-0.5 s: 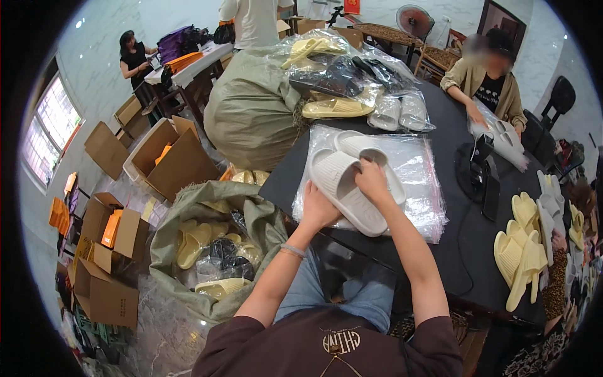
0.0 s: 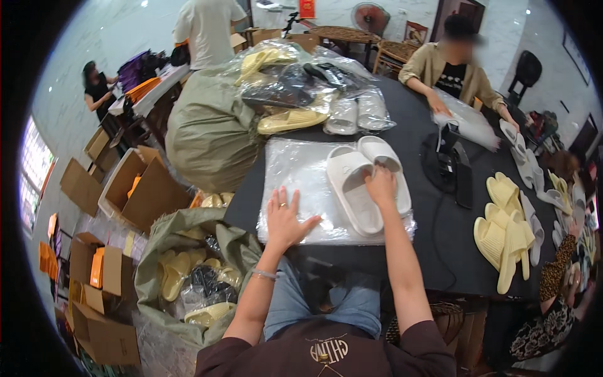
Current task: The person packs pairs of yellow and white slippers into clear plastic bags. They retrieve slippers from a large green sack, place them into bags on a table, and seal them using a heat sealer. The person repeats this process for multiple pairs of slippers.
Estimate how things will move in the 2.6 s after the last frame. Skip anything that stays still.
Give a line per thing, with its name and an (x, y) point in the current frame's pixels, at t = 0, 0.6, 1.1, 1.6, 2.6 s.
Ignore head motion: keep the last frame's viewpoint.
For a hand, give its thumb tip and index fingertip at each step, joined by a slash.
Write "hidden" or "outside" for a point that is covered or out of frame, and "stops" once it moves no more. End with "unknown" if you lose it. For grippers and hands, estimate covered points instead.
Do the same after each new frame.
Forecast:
pair of white slippers: (368, 183) (367, 183) (366, 183) (367, 184) (314, 192)
right hand: (367, 175)/(376, 165) (365, 177)/(373, 167) (365, 177)/(372, 167) (366, 176)/(373, 167) (329, 182)/(319, 175)

